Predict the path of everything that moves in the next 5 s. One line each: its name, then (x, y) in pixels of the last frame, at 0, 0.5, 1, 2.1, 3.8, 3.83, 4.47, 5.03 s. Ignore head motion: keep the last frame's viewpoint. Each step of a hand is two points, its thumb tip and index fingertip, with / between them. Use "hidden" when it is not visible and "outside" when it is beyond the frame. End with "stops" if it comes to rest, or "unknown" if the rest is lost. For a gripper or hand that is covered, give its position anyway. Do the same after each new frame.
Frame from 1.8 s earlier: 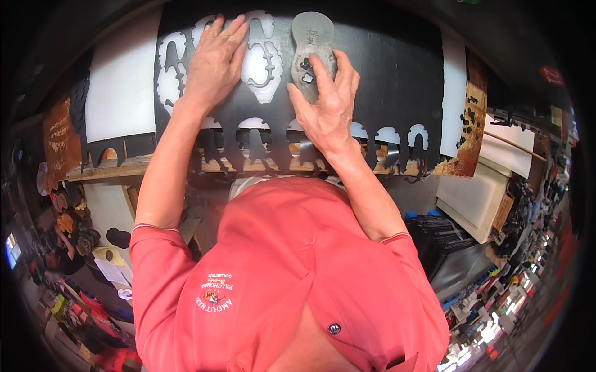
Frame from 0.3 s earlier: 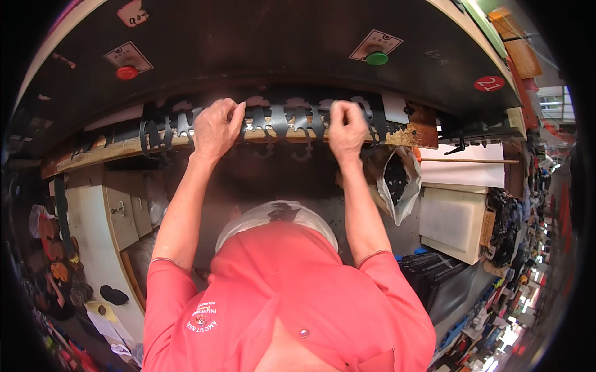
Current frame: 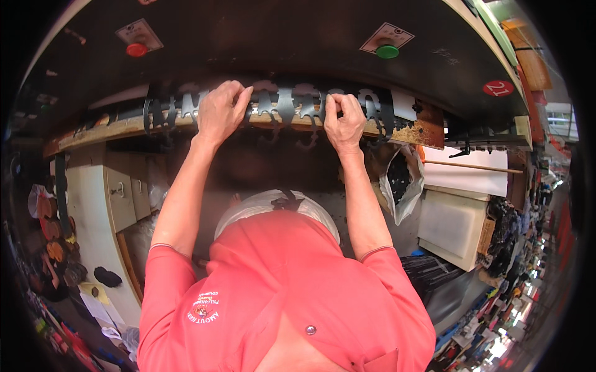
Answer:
sole-shaped metal cutting die: hidden (276, 60) (276, 48) (304, 55) (299, 83) (299, 83) (303, 77) (365, 56)
large black rubber sheet with cutouts: (275, 98) (262, 84) (271, 79) (267, 96) stops
white plastic cutting board: (261, 88) (244, 70) (246, 76) (253, 98) stops
worn brown sliding board: (256, 110) (245, 105) (245, 112) (246, 134) stops
black cut rubber sole piece: hidden hidden hidden (237, 67) (188, 53) (174, 53) (100, 66) hidden
left hand: (250, 90)/(240, 96) (253, 98)/(243, 106) (254, 105)/(243, 114) (231, 73)/(234, 79) (175, 64)/(180, 65) (165, 62)/(168, 63) (91, 73)/(86, 78) (201, 52)/(197, 36)
right hand: (330, 97)/(333, 101) (346, 98)/(346, 101) (262, 70)/(280, 46) (309, 50)/(308, 44) (418, 65)/(397, 63) (422, 68)/(401, 65) (291, 100)/(304, 65) (370, 59)/(371, 48)

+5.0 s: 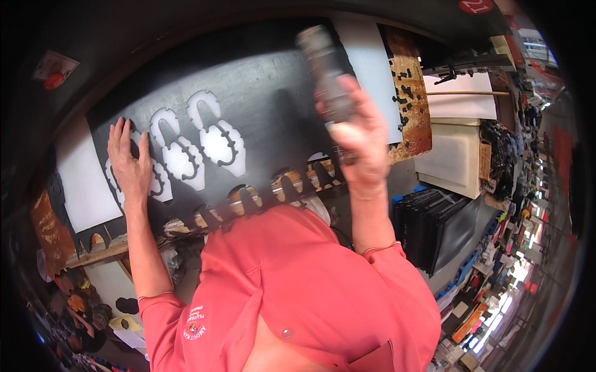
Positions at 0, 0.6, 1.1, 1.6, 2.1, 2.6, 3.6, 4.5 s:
sole-shaped metal cutting die: (331, 91) (371, 92) (295, 96) (299, 100) (301, 104) (321, 92) (387, 84) (282, 90)
left hand: (142, 135)/(127, 119) (136, 136)/(124, 121) (135, 134)/(123, 120) (136, 134)/(124, 119) (135, 135)/(123, 120) (132, 136)/(122, 121) (132, 136)/(122, 121) (139, 119)/(126, 105)
right hand: (340, 126)/(337, 80) (363, 94)/(386, 86) (287, 127)/(308, 89) (294, 133)/(305, 120) (379, 89)/(394, 79) (322, 124)/(335, 88) (399, 107)/(382, 72) (275, 120)/(292, 84)

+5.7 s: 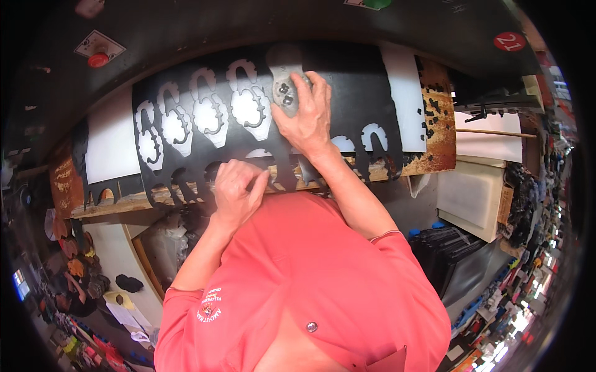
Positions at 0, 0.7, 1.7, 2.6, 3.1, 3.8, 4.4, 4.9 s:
sole-shaped metal cutting die: (287, 80) hidden (301, 101) (327, 80) (326, 79) (312, 84) (290, 85) (291, 86)
large black rubber sheet with cutouts: (265, 113) (271, 131) (260, 109) stops
white plastic cutting board: (251, 107) (254, 114) (238, 93) (248, 116) stops
worn brown sliding board: (251, 135) (257, 133) (243, 123) (245, 143) stops
black cut rubber sole piece: hidden hidden hidden (313, 81) (276, 102) (229, 113) (249, 128) (269, 126)
left hand: (268, 172)/(262, 177) (268, 152)/(257, 159) (272, 159)/(264, 163) (334, 120)/(318, 107) (262, 113)/(267, 117) (219, 143)/(222, 129) (228, 145)/(234, 129) (263, 139)/(279, 125)
right hand: (276, 105)/(294, 75) (362, 117)/(363, 119) (340, 136)/(342, 133) (331, 88)/(328, 71) (333, 83)/(329, 67) (307, 108)/(318, 77) (288, 109)/(292, 83) (273, 118)/(269, 107)

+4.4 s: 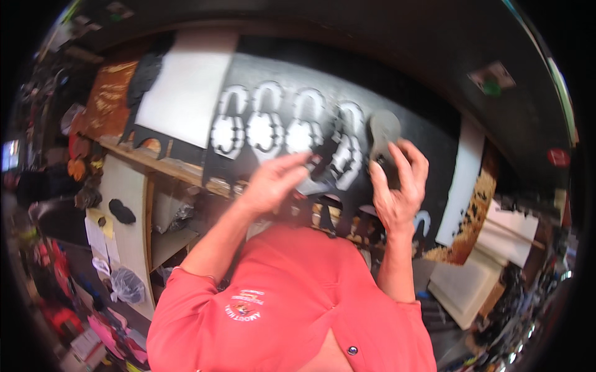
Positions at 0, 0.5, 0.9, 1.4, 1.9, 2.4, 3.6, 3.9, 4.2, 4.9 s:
sole-shaped metal cutting die: (385, 149) (385, 150) (385, 150) (385, 150) (385, 150) (382, 147) (411, 153) (410, 152) (410, 156) hidden
large black rubber sheet with cutouts: (331, 139) (331, 139) (331, 139) (331, 139) (331, 139) (331, 139) (331, 139) (331, 139) (333, 141) (330, 158)
white plastic cutting board: (305, 128) (305, 128) (305, 128) (305, 128) (305, 128) (305, 128) (305, 128) (305, 128) (317, 126) (322, 129)
worn brown sliding board: (289, 151) (289, 151) (289, 151) (289, 151) (289, 151) (289, 151) (289, 151) (289, 151) (302, 150) (310, 143)
black cut rubber sole piece: (328, 163) (348, 171) (338, 171) (164, 62) (148, 61) hidden hidden hidden hidden hidden
left hand: (304, 170)/(313, 155) (338, 181)/(356, 174) (318, 168)/(329, 163) (158, 73)/(158, 71) (166, 68)/(157, 65) (343, 140)/(349, 109) (327, 120)/(331, 97) (329, 123)/(335, 101) (333, 212)/(330, 214) (331, 188)/(326, 190)
right hand: (371, 167)/(387, 147) (354, 166)/(356, 154) (358, 167)/(357, 158) (362, 163)/(360, 159) (429, 165)/(427, 157) (363, 186)/(386, 161) (387, 170)/(407, 153) (386, 170)/(412, 154) (388, 169)/(417, 153) (405, 215)/(405, 216)

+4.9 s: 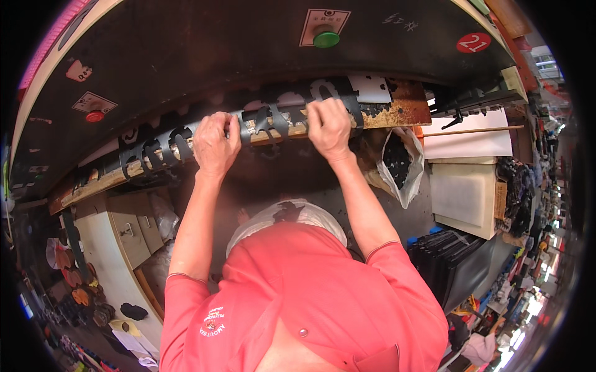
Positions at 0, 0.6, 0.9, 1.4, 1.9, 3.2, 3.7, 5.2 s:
sole-shaped metal cutting die: hidden hidden (287, 63) (297, 51) (308, 48) (275, 50) (275, 50) (311, 50)
large black rubber sheet with cutouts: (242, 116) (236, 110) stops
white plastic cutting board: (237, 109) (225, 99) (227, 102) (228, 121) stops
worn brown sliding board: (237, 130) (229, 126) (231, 132) (230, 150) stops
black cut rubber sole piece: hidden hidden hidden hidden (293, 59) (238, 91) (190, 80) hidden
left hand: (232, 118)/(229, 122) (238, 120)/(232, 124) (243, 128)/(236, 132) (265, 96)/(251, 100) (293, 66)/(292, 73) (233, 100)/(244, 91) (168, 95)/(175, 96) (172, 85)/(164, 70)
right hand: (314, 100)/(316, 102) (319, 103)/(320, 103) (299, 77)/(310, 60) (296, 62)/(303, 48) (311, 49)/(311, 43) (242, 89)/(241, 77) (272, 64)/(267, 70) (305, 71)/(315, 50)

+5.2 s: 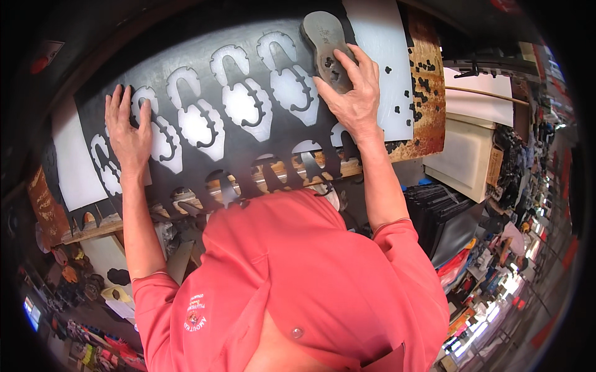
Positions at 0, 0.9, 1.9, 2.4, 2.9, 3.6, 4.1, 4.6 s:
sole-shaped metal cutting die: (330, 53) (350, 107) (338, 64) (333, 50) (366, 55) (361, 55) (339, 65) (337, 72)
large black rubber sheet with cutouts: (228, 107) (230, 95) (234, 92) (223, 101) (221, 106) stops
white plastic cutting board: (223, 104) (219, 79) (221, 73) (218, 89) (217, 104) stops
worn brown sliding board: (231, 135) (223, 106) (229, 101) (224, 118) (221, 132) stops
black cut rubber sole piece: hidden hidden hidden hidden hidden (288, 66) (212, 103) (255, 119)
left hand: (145, 104)/(129, 87) (233, 164)/(226, 175) (248, 155)/(232, 165) (252, 173)/(233, 183) (352, 99)/(337, 82) (275, 77)/(279, 84) (208, 127)/(207, 108) (243, 135)/(250, 118)
right hand: (318, 80)/(334, 53) (372, 45)/(374, 48) (343, 133)/(345, 131) (320, 74)/(343, 38) (365, 65)/(366, 42) (355, 64)/(365, 43) (330, 83)/(344, 56) (275, 102)/(275, 97)

